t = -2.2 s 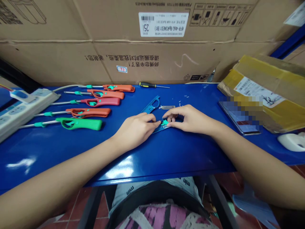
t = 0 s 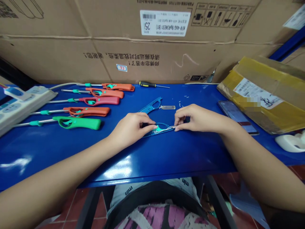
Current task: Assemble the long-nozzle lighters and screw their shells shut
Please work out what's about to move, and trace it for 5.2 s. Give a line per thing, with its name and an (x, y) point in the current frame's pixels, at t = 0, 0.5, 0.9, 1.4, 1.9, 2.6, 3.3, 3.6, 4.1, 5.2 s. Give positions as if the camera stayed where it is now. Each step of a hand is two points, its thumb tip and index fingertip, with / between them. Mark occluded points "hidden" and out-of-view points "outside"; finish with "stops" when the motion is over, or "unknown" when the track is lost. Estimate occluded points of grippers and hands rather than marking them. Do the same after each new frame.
left hand: (157, 127)/(157, 125) (157, 127)/(159, 127) (156, 127)/(158, 126) (157, 127)/(159, 127) (157, 127)/(157, 125) (155, 131)/(155, 133) (154, 132)/(154, 132) (154, 131)/(154, 132) stops
right hand: (175, 131)/(178, 129) (174, 133)/(177, 132) (173, 134)/(174, 129) (170, 130)/(173, 130) (168, 128)/(166, 127) (169, 129)/(167, 130) (166, 129)/(167, 127) (166, 130)/(167, 128) (164, 131)/(167, 129) (163, 131)/(164, 129)

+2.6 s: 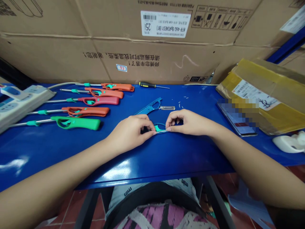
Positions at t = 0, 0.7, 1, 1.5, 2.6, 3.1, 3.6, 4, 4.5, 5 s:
right hand: (168, 130)/(166, 131) (166, 130)/(167, 128) (166, 131)/(166, 129) (164, 131)/(167, 129) (163, 131)/(164, 129) (168, 131)/(166, 130) (169, 134)/(166, 129) (169, 131)/(167, 130) (166, 131)/(166, 131) (163, 131)/(165, 130)

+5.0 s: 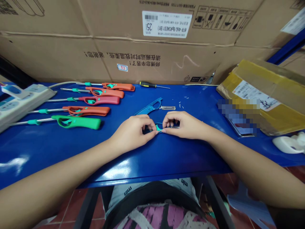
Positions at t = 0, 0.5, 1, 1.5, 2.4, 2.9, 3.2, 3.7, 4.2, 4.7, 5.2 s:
open blue lighter body with nozzle and green trigger: (160, 130) (160, 130) (160, 130) (160, 130) (161, 129) (162, 128) (165, 129) (169, 131) (165, 131) stops
blue lighter shell half: (151, 107) (151, 107) (151, 107) (151, 107) (151, 107) (151, 107) (151, 107) (151, 107) (149, 106) (156, 110) (155, 117)
left hand: (156, 132)/(156, 133) (156, 131)/(155, 133) (157, 130)/(157, 128) (157, 131)/(157, 128) (157, 131)/(157, 125) (158, 130)/(159, 123) (161, 131)/(162, 123) (161, 130)/(162, 123) (141, 112)/(144, 102) (148, 117)/(149, 105) (148, 121)/(152, 111)
right hand: (163, 131)/(165, 130) (162, 131)/(164, 129) (165, 130)/(164, 130) (164, 131)/(164, 129) (171, 128)/(167, 126) (169, 128)/(171, 128) (166, 123)/(171, 124) (174, 108)/(173, 105) (172, 112)/(171, 111) (186, 102)/(184, 98) (183, 103)/(181, 99)

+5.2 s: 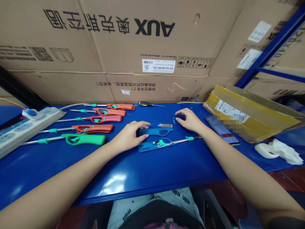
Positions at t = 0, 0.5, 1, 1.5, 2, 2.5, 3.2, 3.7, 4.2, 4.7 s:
blue lighter shell half: (154, 132) (154, 131) (154, 131) (154, 131) (159, 128) (171, 101) (156, 130) (157, 130) (154, 130) (154, 130)
small clear gas tank: (165, 125) (165, 125) (165, 125) (165, 125) (165, 125) (165, 125) (165, 124) (167, 126) (155, 127) (152, 128)
left hand: (148, 135)/(151, 126) (146, 155)/(148, 140) (146, 150)/(147, 143) (146, 149)/(148, 143) (142, 132)/(141, 130) (148, 131)/(146, 133) (146, 131)/(143, 128) (147, 132)/(144, 132) (156, 134)/(158, 126) (153, 130)/(156, 136)
right hand: (176, 118)/(174, 115) (168, 131)/(168, 128) (168, 130)/(169, 130) (169, 128)/(170, 129) (174, 121)/(175, 123) (180, 107)/(184, 108) (168, 125)/(168, 126) (170, 126)/(170, 127) (160, 130)/(160, 127) (162, 132)/(160, 129)

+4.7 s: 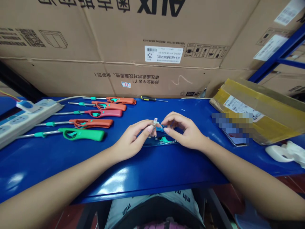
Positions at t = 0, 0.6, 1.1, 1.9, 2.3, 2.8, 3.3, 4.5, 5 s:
small clear gas tank: (153, 125) (156, 134) (157, 134) (157, 133) (156, 132) (156, 132) (156, 132) (156, 134) (152, 128)
left hand: (155, 128)/(158, 134) (158, 131)/(155, 145) (159, 133)/(157, 143) (159, 132)/(159, 139) (157, 130)/(156, 138) (157, 132)/(157, 140) (158, 131)/(156, 141) (157, 133)/(160, 134) (155, 125)/(156, 127)
right hand: (165, 130)/(163, 126) (164, 132)/(164, 132) (164, 132)/(164, 133) (162, 127)/(164, 132) (161, 137)/(162, 131) (162, 138)/(162, 135) (164, 135)/(162, 133) (159, 134)/(162, 136) (164, 143)/(163, 143)

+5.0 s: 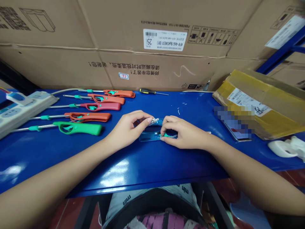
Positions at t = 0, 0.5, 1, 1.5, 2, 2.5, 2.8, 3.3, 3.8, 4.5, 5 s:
small clear gas tank: (152, 122) (152, 125) (154, 130) (153, 133) stops
left hand: (154, 119)/(155, 121) (156, 122)/(156, 124) (156, 128)/(157, 130) (155, 129)/(154, 134) (155, 130)/(154, 135) (156, 131)/(155, 136) (156, 131)/(154, 137) (156, 131)/(153, 138) (156, 131)/(153, 138) (157, 132)/(159, 134) (157, 132)/(159, 133)

